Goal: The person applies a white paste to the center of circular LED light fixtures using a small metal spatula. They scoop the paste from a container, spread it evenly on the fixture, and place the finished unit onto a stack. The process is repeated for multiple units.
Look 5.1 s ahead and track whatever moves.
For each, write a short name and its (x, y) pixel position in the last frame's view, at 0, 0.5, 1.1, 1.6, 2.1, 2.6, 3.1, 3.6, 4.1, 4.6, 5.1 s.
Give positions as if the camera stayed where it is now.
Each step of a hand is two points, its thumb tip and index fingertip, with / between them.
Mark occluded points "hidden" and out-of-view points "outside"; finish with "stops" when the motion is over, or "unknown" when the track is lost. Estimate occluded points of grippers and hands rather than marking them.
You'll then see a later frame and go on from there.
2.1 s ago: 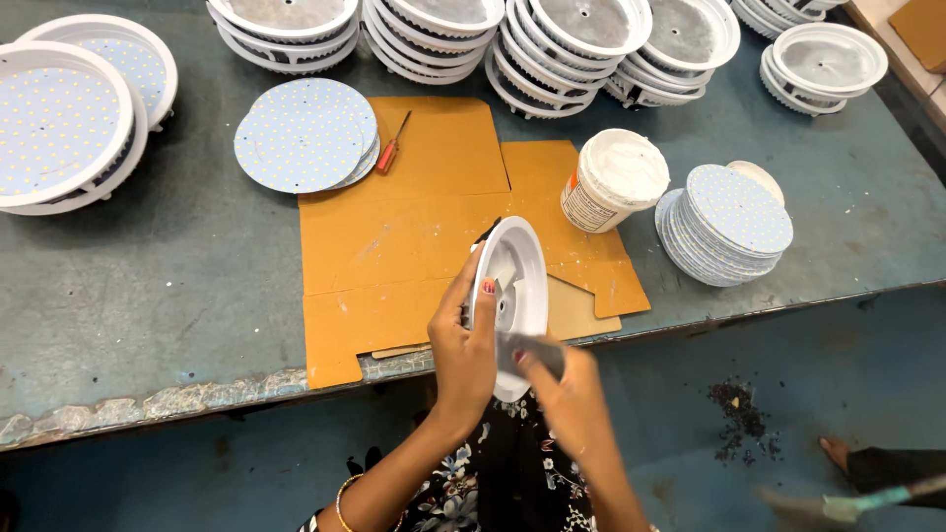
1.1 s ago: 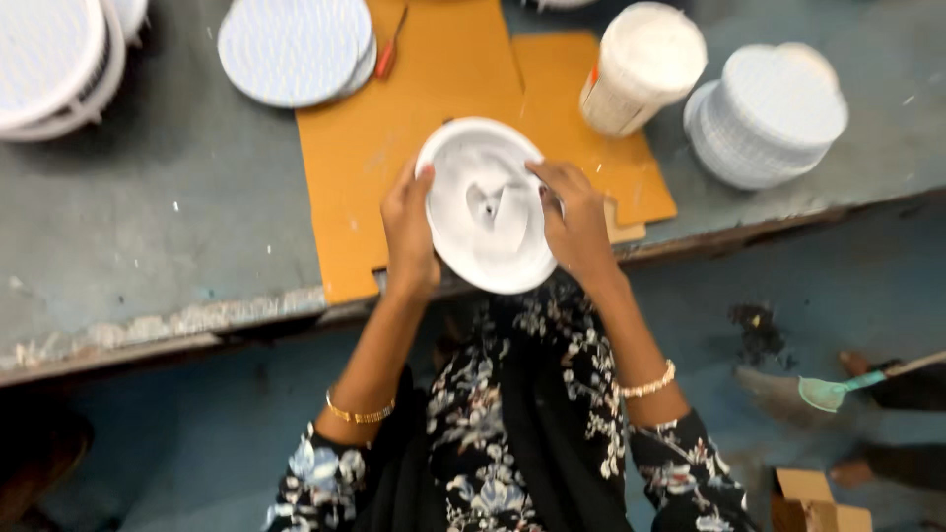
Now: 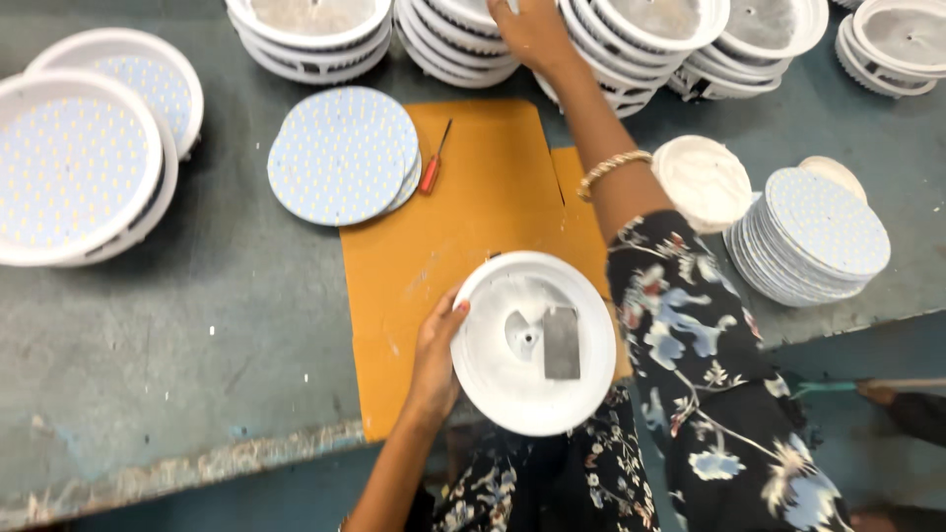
white round light housing: (532, 341) (531, 325) (529, 334) (529, 357) (533, 358) (536, 356) (536, 354) (530, 354) (522, 351) (536, 356) (548, 372)
small metal spatula: (560, 343) (559, 322) (559, 338) (561, 361) (576, 379) (577, 376) (573, 375) (569, 376) (576, 376) (611, 335) (609, 305)
white round light housing: (480, 7) outside outside (490, 43) stops
left hand: (465, 309)/(476, 285) (466, 293)/(477, 277) (462, 298)/(474, 276) (473, 302)/(494, 299) (476, 306)/(494, 302) (480, 307)/(492, 300) (482, 307)/(493, 300) (481, 306)/(495, 299) (472, 307)/(485, 300) (488, 302)/(501, 297) (508, 315)/(518, 309)
right hand: (489, 7)/(497, 2) (504, 18)/(504, 13) (547, 60)/(527, 49) (633, 403)/(633, 360) (594, 417)/(586, 348) (589, 421)/(572, 341) (590, 412)/(564, 333) (582, 410)/(557, 329) (591, 414)/(560, 342) (637, 337)/(599, 329) (643, 303)/(632, 318)

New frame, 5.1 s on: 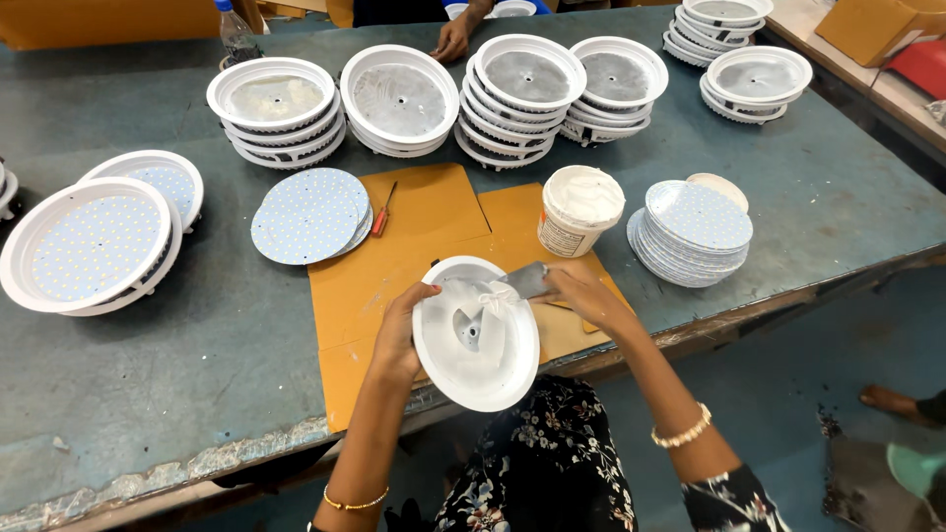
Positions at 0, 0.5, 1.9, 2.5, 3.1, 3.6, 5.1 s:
white round light housing: (475, 332) (481, 320) (475, 322) stops
small metal spatula: (526, 282) (535, 297) (473, 340) (483, 371) (517, 363) (507, 364) (595, 188)
left hand: (433, 288)/(446, 287) (464, 306)/(456, 264) (448, 278)/(454, 261) (442, 276)/(448, 261) (443, 282)/(447, 263) (455, 288)/(450, 263) (388, 229)/(320, 209)
right hand: (551, 276)/(546, 290) (533, 298)/(529, 303) (487, 355)/(462, 332) (494, 375)/(469, 352) (517, 354)/(501, 335) (517, 365)/(500, 343) (600, 196)/(591, 183)

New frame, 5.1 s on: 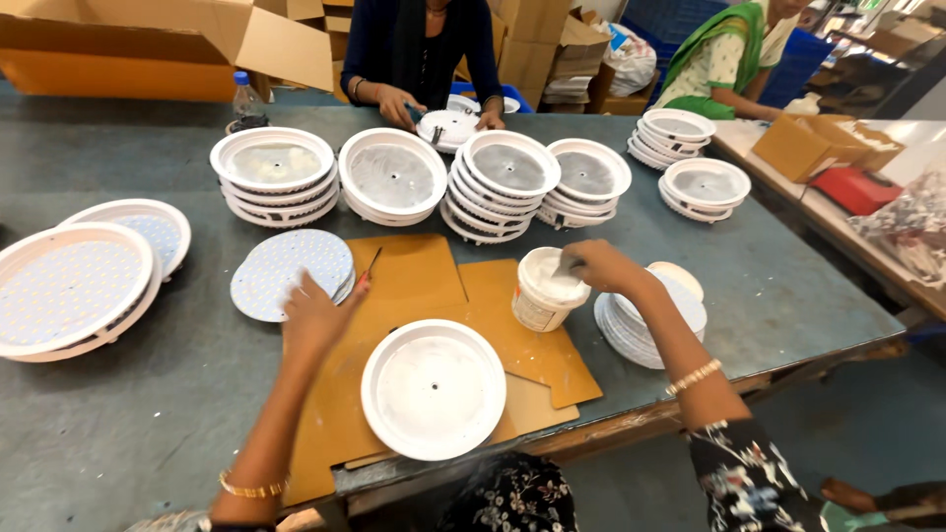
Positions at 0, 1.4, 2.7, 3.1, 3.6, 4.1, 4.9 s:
small metal spatula: (568, 266) (557, 250) (428, 366) (489, 329) (476, 324) (495, 340) (485, 385)
round LED board: (285, 281) (340, 256) (429, 364) (421, 360) (437, 370) (448, 371) (466, 377)
left hand: (369, 292)/(304, 268) (327, 239)/(350, 227) (374, 363)/(412, 342) (372, 354)/(419, 329) (414, 359)/(440, 347) (418, 369)/(449, 346) (442, 355)/(478, 359)
right hand: (572, 274)/(564, 261) (552, 258)/(563, 241) (437, 408)/(425, 369) (482, 341)/(478, 329) (461, 331)/(460, 314) (486, 342)/(483, 329) (478, 386)/(469, 359)

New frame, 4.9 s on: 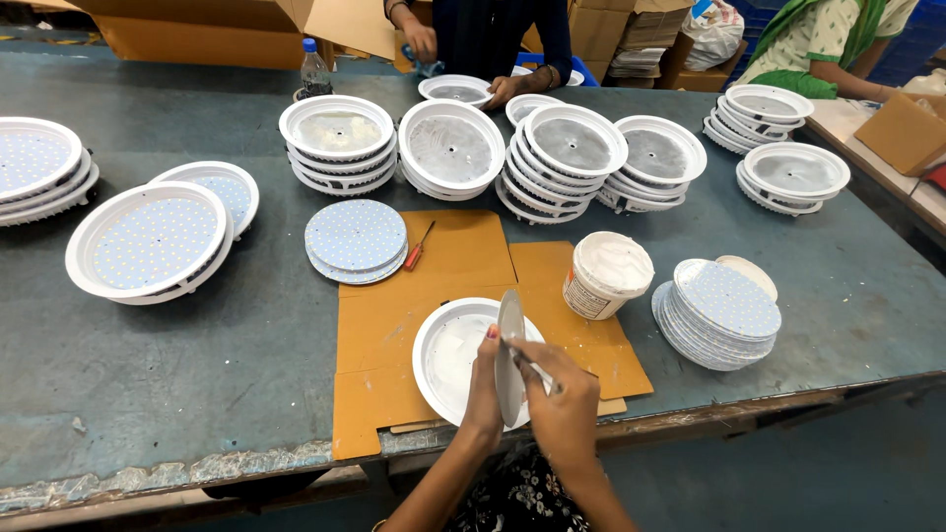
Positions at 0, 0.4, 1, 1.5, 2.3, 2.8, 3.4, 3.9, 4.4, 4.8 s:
small metal spatula: (529, 366) (522, 390) (530, 409) (532, 379) (543, 391) (517, 359) (513, 367) (525, 346) (541, 387) (544, 394)
round LED board: (510, 356) (502, 354) (504, 348) (502, 344) (510, 351) (493, 355) (478, 358) (485, 370) (494, 356) (499, 350)
left hand: (488, 333)/(522, 341) (454, 320)/(504, 315) (459, 334)/(498, 321) (460, 333)/(499, 326) (493, 356)/(504, 321) (458, 357)/(494, 338) (436, 354)/(476, 333) (437, 357)/(489, 338) (460, 347)/(497, 331) (491, 358)/(500, 300)
right hand: (522, 366)/(514, 339) (551, 401)/(529, 377) (537, 415)/(525, 374) (535, 384)/(523, 363) (535, 393)/(530, 376) (520, 364)/(505, 338) (513, 372)/(497, 352) (527, 353)/(510, 334) (536, 391)/(528, 372) (531, 393)/(522, 384)

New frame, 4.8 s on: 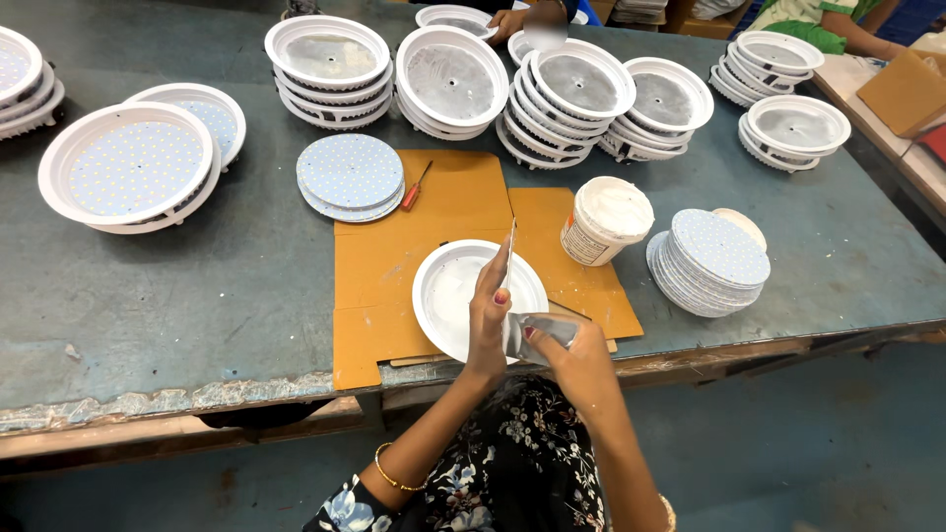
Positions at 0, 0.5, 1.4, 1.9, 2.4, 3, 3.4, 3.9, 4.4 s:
white round light housing: (479, 301) (479, 301) (482, 305) (422, 313) outside outside hidden hidden hidden
small metal spatula: (544, 334) (505, 276) (593, 290) (594, 291) (591, 288) (589, 292) (587, 290) (616, 262) (609, 205)
round LED board: (507, 288) (499, 303) (485, 306) (421, 315) outside outside hidden hidden hidden
white round light housing: (452, 77) (452, 77) (452, 77) (452, 77) (452, 77) (452, 77) (460, 70) (486, 232) (485, 303)
left hand: (500, 295)/(506, 241) (470, 291)/(507, 281) (493, 317)/(481, 270) (362, 316)/(366, 310) outside (384, 151)/(347, 101) (464, 111)/(449, 94) (436, 266)/(434, 241) (418, 311)/(423, 289)
right hand: (532, 332)/(522, 324) (515, 295)/(502, 262) (589, 292)/(591, 277) (590, 297)/(595, 282) (587, 292)/(590, 277) (587, 295)/(590, 281) (585, 296)/(585, 281) (619, 267)/(624, 245) (606, 209)/(594, 202)

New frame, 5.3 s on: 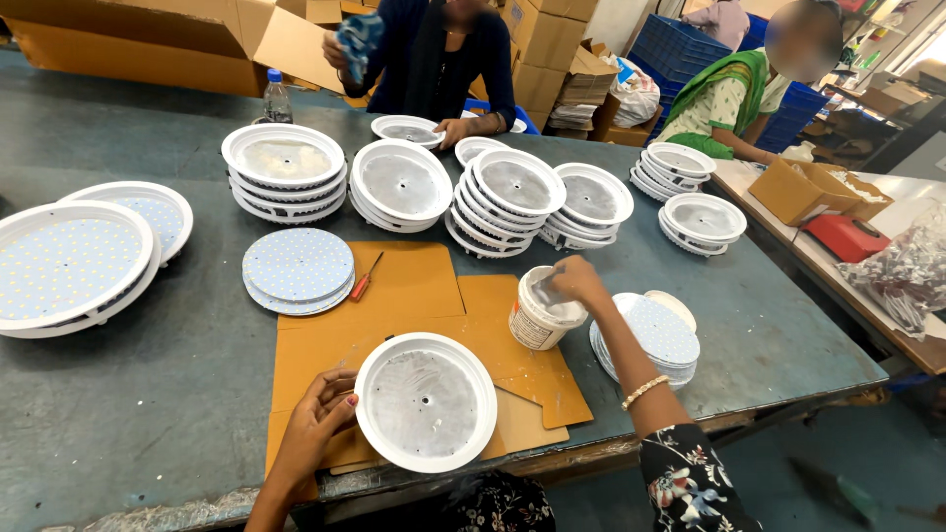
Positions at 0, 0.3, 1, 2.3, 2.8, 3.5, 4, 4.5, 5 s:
small metal spatula: (548, 288) (554, 295) (569, 275) (484, 370) (462, 378) (473, 434) (490, 447) (497, 420) (478, 462)
white round light housing: (426, 402) (423, 404) (423, 397) (432, 414) (443, 410) (451, 403) stops
left hand: (352, 397)/(357, 376) (346, 396)/(354, 379) (378, 368)/(396, 367) (409, 400)/(398, 355) (429, 385)/(425, 344) (417, 358)/(429, 335) (437, 373)/(435, 345) (450, 394)/(437, 357) (430, 385)/(426, 354)
right hand: (554, 287)/(552, 280) (550, 293)/(544, 285) (570, 277)/(565, 266) (480, 365)/(483, 375) (452, 384)/(447, 360) (501, 444)/(468, 428) (490, 454)/(481, 428) (492, 422)/(486, 408) (486, 466)/(470, 439)

